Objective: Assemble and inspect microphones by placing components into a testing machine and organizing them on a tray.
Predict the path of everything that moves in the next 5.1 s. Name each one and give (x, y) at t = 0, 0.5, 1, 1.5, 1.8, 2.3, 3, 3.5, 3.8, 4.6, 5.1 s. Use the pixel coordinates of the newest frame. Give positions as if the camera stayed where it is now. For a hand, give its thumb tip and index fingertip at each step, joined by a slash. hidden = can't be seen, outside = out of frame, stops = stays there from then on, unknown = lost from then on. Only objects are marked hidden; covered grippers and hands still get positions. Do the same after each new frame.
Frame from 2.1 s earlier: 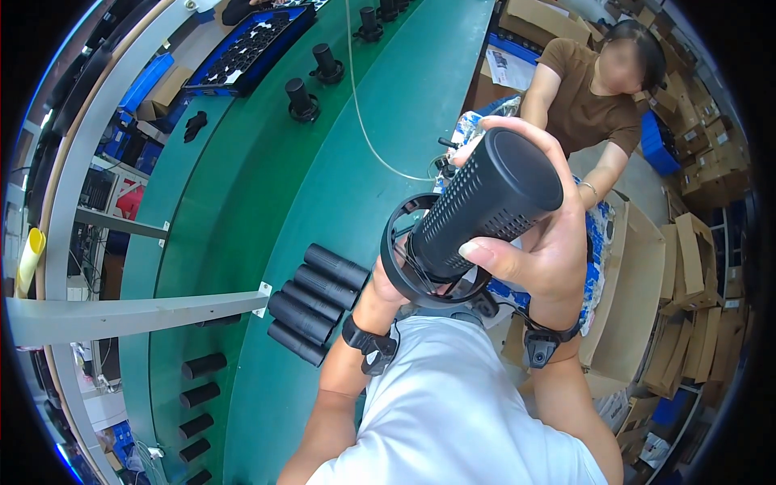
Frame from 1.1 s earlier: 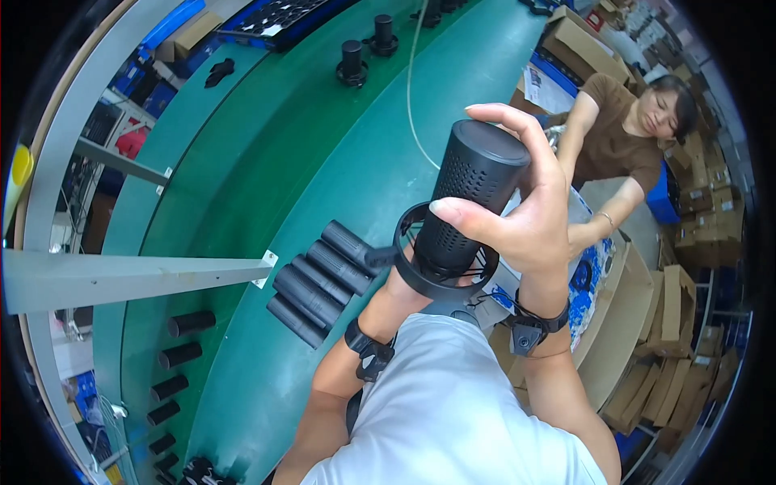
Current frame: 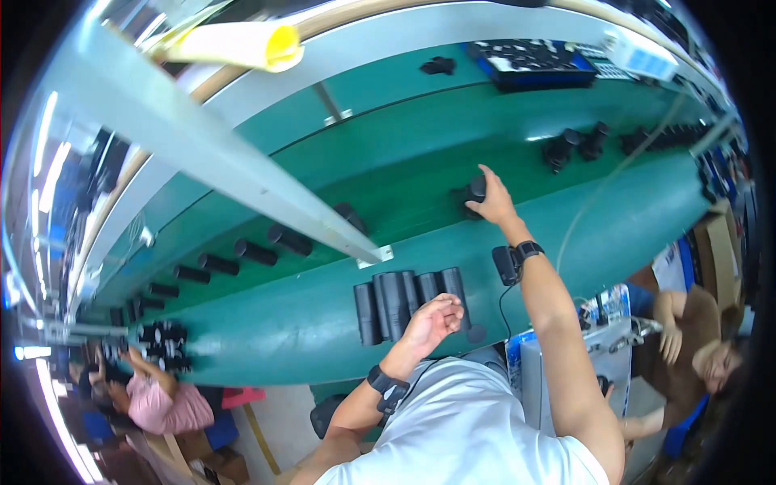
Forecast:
black microphone with shock mount: (473, 196) (554, 194) stops
black cylindrical microphone body: (349, 218) (349, 218) (349, 218) (349, 218) (349, 218) (349, 218) (436, 281) (542, 357) (579, 427) (611, 394) (610, 398)
left hand: (447, 302)/(456, 302) (481, 324)/(486, 327) (508, 347)/(512, 347) (562, 388)/(570, 379) (564, 384)/(570, 373) (500, 338)/(507, 333) (390, 340)/(397, 335) (503, 345)/(524, 321) (553, 405)/(583, 381) (543, 374)/(547, 373) (537, 376)/(540, 378)
right hand: (470, 204)/(483, 167) (484, 359)/(489, 351) (538, 411)/(538, 413) (584, 390)/(587, 387) (586, 382)/(590, 379) (577, 405)/(581, 403) (384, 221)/(370, 195) (535, 391)/(568, 364) (557, 448)/(591, 440) (596, 392)/(617, 394) (595, 390)/(610, 387)

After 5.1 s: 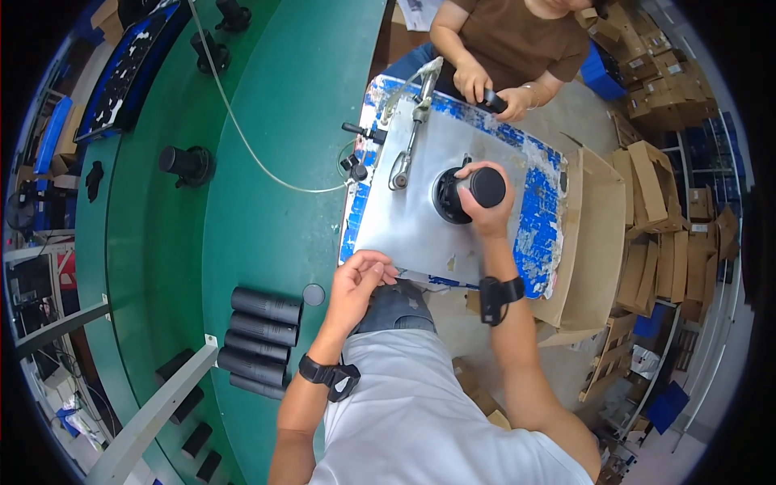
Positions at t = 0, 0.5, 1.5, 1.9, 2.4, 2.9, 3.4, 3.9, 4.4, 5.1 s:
black cylindrical microphone body: (475, 192) (477, 192) (436, 196) (149, 265) (159, 283) (146, 264) stops
black cylindrical microphone body: (176, 366) (176, 366) (176, 366) (176, 366) (176, 366) (176, 366) (176, 366) (176, 366) (176, 366) (215, 349)
black ring shock mount: (456, 195) (456, 195) (399, 222) (171, 262) (170, 277) (164, 255) stops
black ring shock mount: (491, 101) (491, 101) (491, 101) (491, 101) (491, 101) (491, 101) (491, 101) (445, 182) (449, 183) (457, 195)
left hand: (383, 267)/(391, 261) (362, 146)/(362, 138) (369, 254)/(343, 183) (161, 250)/(141, 258) (149, 264)/(131, 272) (325, 281)/(314, 260) (323, 282)/(321, 269) (443, 214)/(442, 198) (443, 216)/(432, 207) (159, 297)/(150, 304)
right hand: (458, 192)/(469, 168) (464, 196)/(484, 173) (413, 214)/(429, 132) (334, 309)/(321, 273) (389, 303)/(388, 280) (433, 260)/(431, 255) (434, 255)/(434, 252) (456, 187)/(473, 179) (465, 180)/(472, 170) (495, 175)/(498, 191)

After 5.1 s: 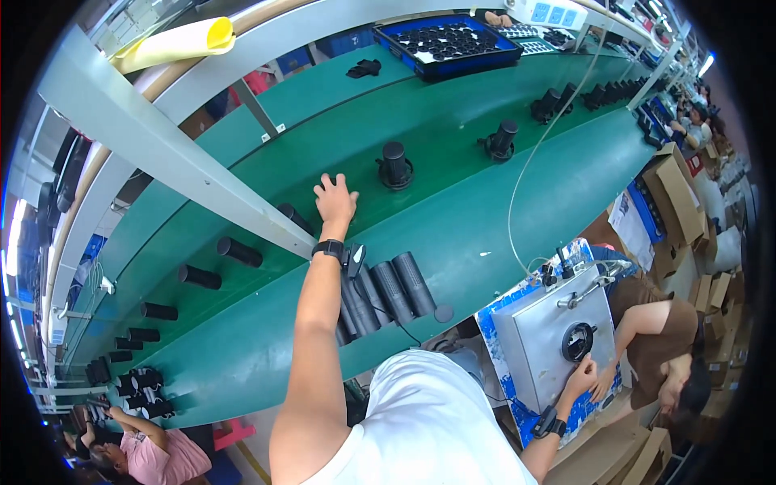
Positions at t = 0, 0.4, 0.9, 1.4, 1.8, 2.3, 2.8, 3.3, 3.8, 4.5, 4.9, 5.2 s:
black cylindrical microphone body: (405, 254) (488, 297) (579, 357) (604, 353) (600, 337) (594, 342) (590, 347) (585, 354) (595, 345) (600, 324) (584, 338) (596, 341)
black ring shock mount: (577, 342) (577, 342) (577, 342) (577, 342) (577, 342) (577, 342) (577, 342) (577, 342) (577, 342) (548, 330) (532, 336) (543, 328)
left hand: (352, 185)/(341, 179) (490, 235)/(493, 243) (549, 335)/(551, 347) (525, 345)/(524, 352) (510, 348)/(511, 355) (511, 349)/(511, 356) (554, 284)/(553, 290) (558, 260)/(555, 256) (555, 265)/(557, 257) (532, 324)/(559, 305) (527, 295)/(551, 313) (530, 310)/(547, 293)
right hand: (590, 356)/(581, 367) (570, 317)/(545, 312) (598, 357)/(591, 331) (600, 350)/(618, 342) (586, 337)/(601, 323) (585, 335)/(599, 330) (581, 347)/(597, 335) (578, 346)/(599, 342) (595, 342)/(612, 339) (619, 333)/(642, 281) (597, 352)/(636, 292) (606, 361)/(639, 299)

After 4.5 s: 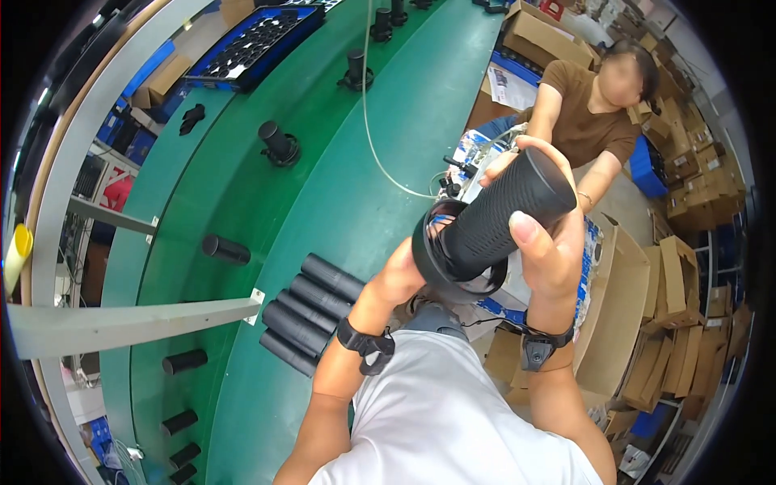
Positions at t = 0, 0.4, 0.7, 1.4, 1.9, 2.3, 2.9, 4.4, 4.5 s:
black cylindrical microphone body: (503, 216) (492, 238) (501, 236) (483, 240) (426, 256) (384, 239) (251, 173) (251, 147) (251, 147)
black ring shock mount: (458, 251) (444, 269) (445, 257) (416, 246) (376, 240) (357, 212) (266, 185) (261, 158) (261, 158)
black ring shock mount: (566, 159) (566, 159) (566, 159) (566, 159) (566, 159) (566, 159) (566, 159) (521, 229) (523, 229)
left hand: (434, 259)/(457, 217) (411, 233)/(456, 230) (414, 252)/(433, 216) (422, 280)/(385, 227) (326, 253)/(320, 221) (364, 264)/(352, 225) (259, 165)/(236, 162) (507, 256)/(508, 242) (506, 254)/(508, 239)
right hand: (520, 221)/(522, 137) (500, 263)/(520, 155) (520, 268)/(530, 160) (511, 283)/(521, 188) (426, 304)/(441, 241) (374, 274)/(370, 208) (522, 264)/(526, 255) (523, 229)/(534, 224) (525, 229)/(537, 228)

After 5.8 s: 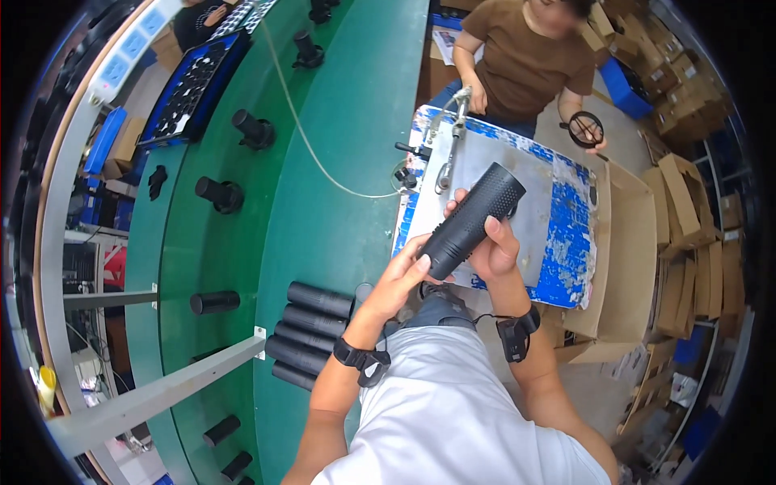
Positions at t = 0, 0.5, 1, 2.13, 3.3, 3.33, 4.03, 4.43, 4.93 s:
black cylindrical microphone body: (472, 222) (521, 190) (501, 186) (507, 185) (411, 261) (413, 263) (372, 298) (335, 276) (317, 251)
black ring shock mount: hidden (488, 199) (488, 199) (488, 199) (388, 301) (389, 303) (368, 330) (344, 318) (330, 272)
left hand: (418, 248)/(438, 235) (438, 255)/(448, 258) (439, 264)/(449, 266) (399, 159)/(391, 157) (367, 313)/(412, 247) (367, 311)/(411, 246) (397, 315)/(405, 357) (376, 287)/(383, 326) (341, 265)/(311, 227)
right hand: (495, 224)/(469, 187) (513, 200)/(527, 173) (492, 192)/(504, 169) (495, 198)/(510, 178) (401, 302)/(416, 129) (399, 310)/(415, 133) (372, 312)/(388, 137) (314, 291)/(318, 144) (321, 262)/(306, 218)

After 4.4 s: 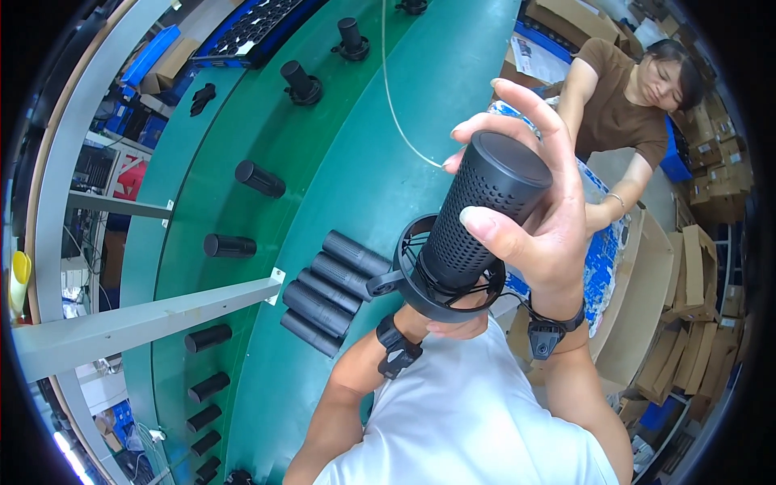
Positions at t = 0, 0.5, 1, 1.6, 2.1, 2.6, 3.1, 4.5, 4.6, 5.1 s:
black cylindrical microphone body: (481, 216) (377, 206) (339, 122) (286, 134) (333, 106) stops
black cylindrical microphone body: (259, 179) (259, 179) (259, 179) (259, 179) (259, 179) (259, 179) (259, 179) (408, 217) (465, 245) (575, 253)
black ring shock mount: (449, 268) (396, 228) (354, 139) (304, 144) (338, 118) stops
left hand: (459, 251)/(456, 292) (408, 224)/(390, 176) (372, 139)/(335, 120) (295, 129)/(263, 127) (463, 221)/(462, 198) (530, 226)/(542, 208) (532, 234)/(524, 220) (367, 174)/(383, 147) (434, 197)/(456, 161) (504, 245)/(523, 265)
right hand: (472, 222)/(502, 87) (395, 213)/(396, 163) (477, 214)/(483, 180) (513, 271)/(517, 260) (499, 284)/(500, 273) (554, 218)/(561, 223) (552, 209)/(553, 205) (524, 209)/(501, 204) (496, 211)/(443, 225) (599, 262)/(587, 222)

